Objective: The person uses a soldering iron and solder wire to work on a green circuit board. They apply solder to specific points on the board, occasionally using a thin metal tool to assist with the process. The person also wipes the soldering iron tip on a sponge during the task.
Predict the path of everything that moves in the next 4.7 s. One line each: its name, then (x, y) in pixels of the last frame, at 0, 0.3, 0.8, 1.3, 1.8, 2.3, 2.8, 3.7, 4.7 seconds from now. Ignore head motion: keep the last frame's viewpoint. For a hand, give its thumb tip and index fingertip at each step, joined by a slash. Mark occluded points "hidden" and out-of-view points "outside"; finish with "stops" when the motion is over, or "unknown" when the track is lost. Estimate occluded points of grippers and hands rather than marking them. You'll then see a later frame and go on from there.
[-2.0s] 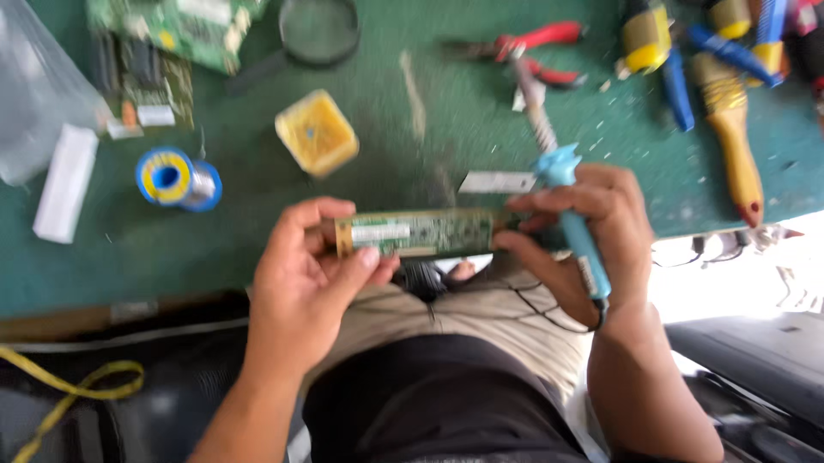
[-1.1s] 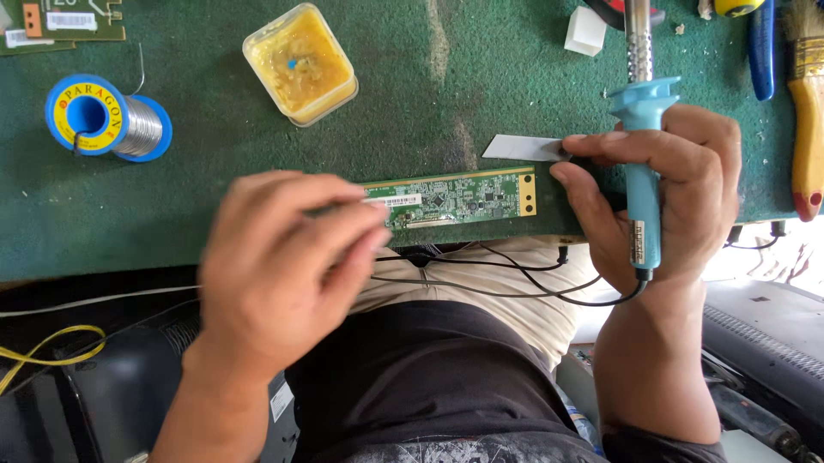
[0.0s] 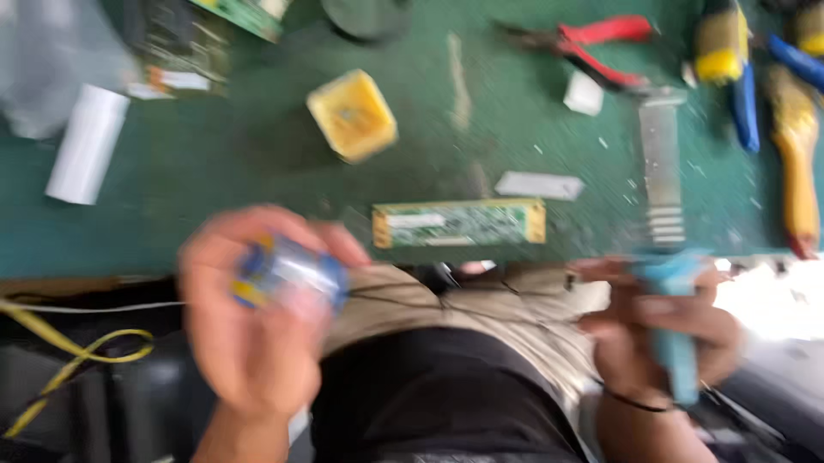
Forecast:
light blue soldering iron: (667, 270) (572, 310) (618, 319) (579, 333) stops
blue spool of solder wire: (288, 278) (453, 370) (424, 315) (434, 307) (436, 307) (438, 307) (443, 304) (444, 302) (445, 294)
left hand: (288, 304)/(277, 240) (504, 373)/(481, 333) (467, 294)/(437, 269) (464, 285)/(437, 262) (462, 284)/(438, 261) (464, 284)/(444, 261) (466, 285)/(447, 258) (467, 281)/(448, 254) (469, 282)/(442, 250)
right hand: (581, 334)/(649, 310) (522, 370)/(586, 360) (627, 381)/(634, 350) (599, 363)/(601, 347) (595, 362)/(597, 346) (594, 361)/(596, 345) (591, 363)/(594, 345) (594, 361)/(596, 345) (604, 357)/(603, 340)

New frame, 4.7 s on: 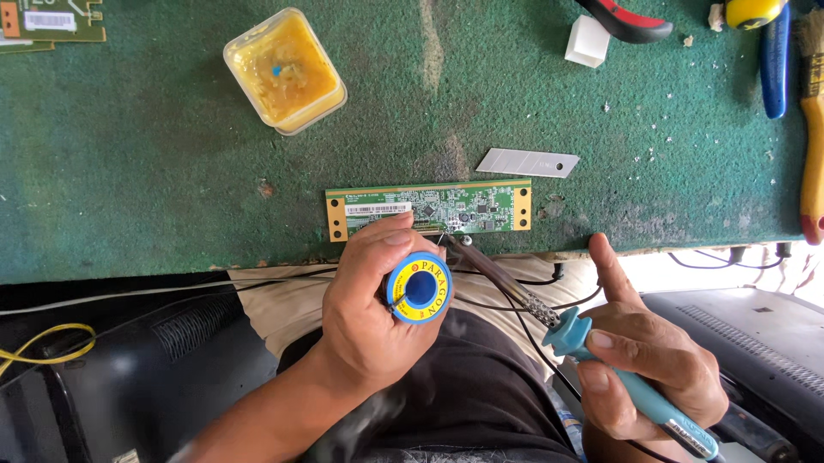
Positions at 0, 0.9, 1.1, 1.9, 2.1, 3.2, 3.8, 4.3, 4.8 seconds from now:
light blue soldering iron: (568, 333) (563, 333) (563, 334) (564, 336) (585, 342) (695, 286) (583, 332) (595, 370) (596, 376)
blue spool of solder wire: (418, 288) (414, 287) (415, 286) (417, 285) (416, 285) (130, 185) stops
left hand: (445, 278)/(411, 245) (445, 270)/(408, 244) (443, 275)/(409, 242) (445, 274)/(411, 242) (445, 271)/(413, 245) (187, 174)/outside (419, 229)/(420, 230) (414, 242)/(426, 234) (419, 239)/(428, 233)
right hand: (599, 370)/(598, 350) (590, 371)/(589, 354) (588, 374)/(588, 355) (588, 375)/(590, 358) (610, 387)/(610, 363) (716, 327)/(760, 297) (598, 359)/(609, 340) (617, 376)/(591, 362) (616, 380)/(588, 366)

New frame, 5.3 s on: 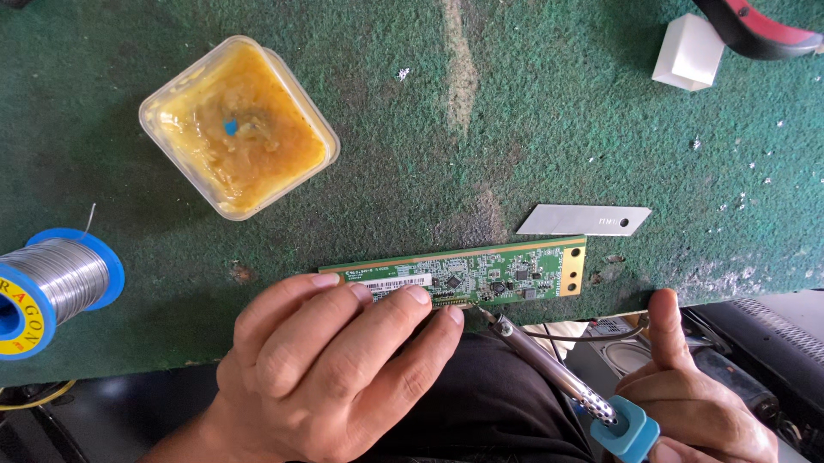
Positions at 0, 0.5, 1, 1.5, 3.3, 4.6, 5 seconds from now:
narrow green circuit board: (453, 277) (487, 277) (487, 277) (487, 277) (487, 277) (537, 332) (505, 305)
silver utility knife blade: (583, 220) (583, 220) (583, 220) (583, 220) (583, 220) (583, 220) (651, 212)
right hand: (657, 459)/(632, 445) (650, 448)/(629, 433) (649, 445)/(629, 431) (643, 447)/(641, 442) unknown

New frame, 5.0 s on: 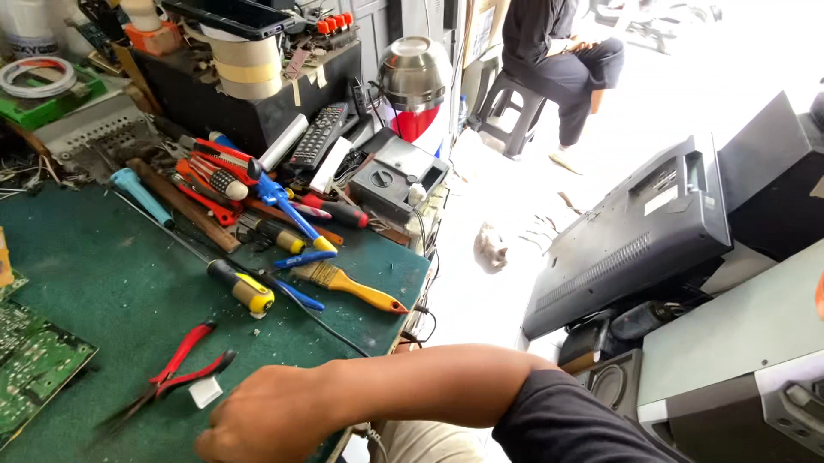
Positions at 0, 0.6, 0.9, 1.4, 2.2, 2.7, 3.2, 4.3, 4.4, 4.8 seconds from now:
silver utility knife blade: (231, 455) (212, 431) (249, 430) outside outside outside outside outside outside outside
right hand: (240, 453)/(238, 446) (236, 411)/(217, 414) (264, 417)/(244, 434) (255, 419)/(243, 422) outside outside outside outside outside outside

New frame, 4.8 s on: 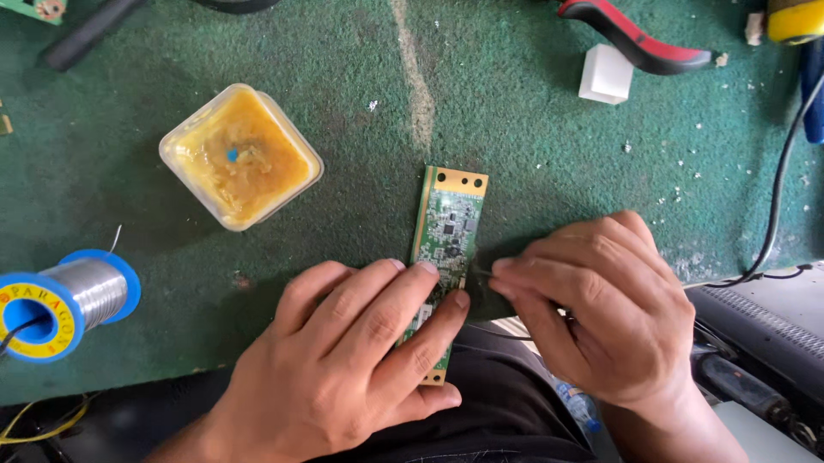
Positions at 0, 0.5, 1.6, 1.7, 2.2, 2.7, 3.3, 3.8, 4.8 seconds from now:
left hand: (469, 397)/(461, 302) (460, 376)/(460, 301) stops

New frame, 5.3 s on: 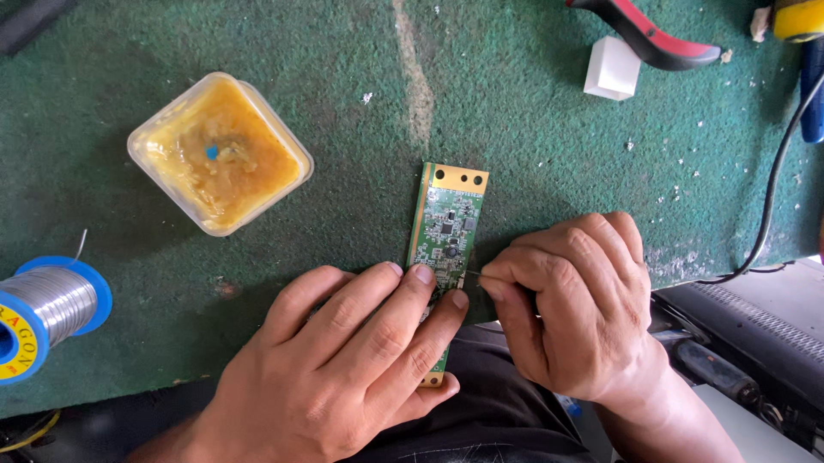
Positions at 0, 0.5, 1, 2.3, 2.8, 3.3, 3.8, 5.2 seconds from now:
blue spool of solder wire: (40, 314) (40, 314) (40, 314) (40, 314) (40, 314) (40, 314) (40, 314) (31, 282)
silver utility knife blade: (480, 274) (480, 274) (480, 273) (476, 262) (479, 268) (518, 96) (514, 102) (514, 102)
left hand: (463, 385)/(459, 301) (461, 384)/(458, 300) (462, 382)/(458, 298) (465, 386)/(456, 303) (470, 395)/(460, 308) (466, 428)/(462, 337) unknown
right hand: (498, 278)/(497, 272) (501, 281)/(498, 274) (499, 277)/(498, 273) (497, 280)/(500, 278) (508, 282)/(505, 281) (568, 151)/(583, 98) outside outside

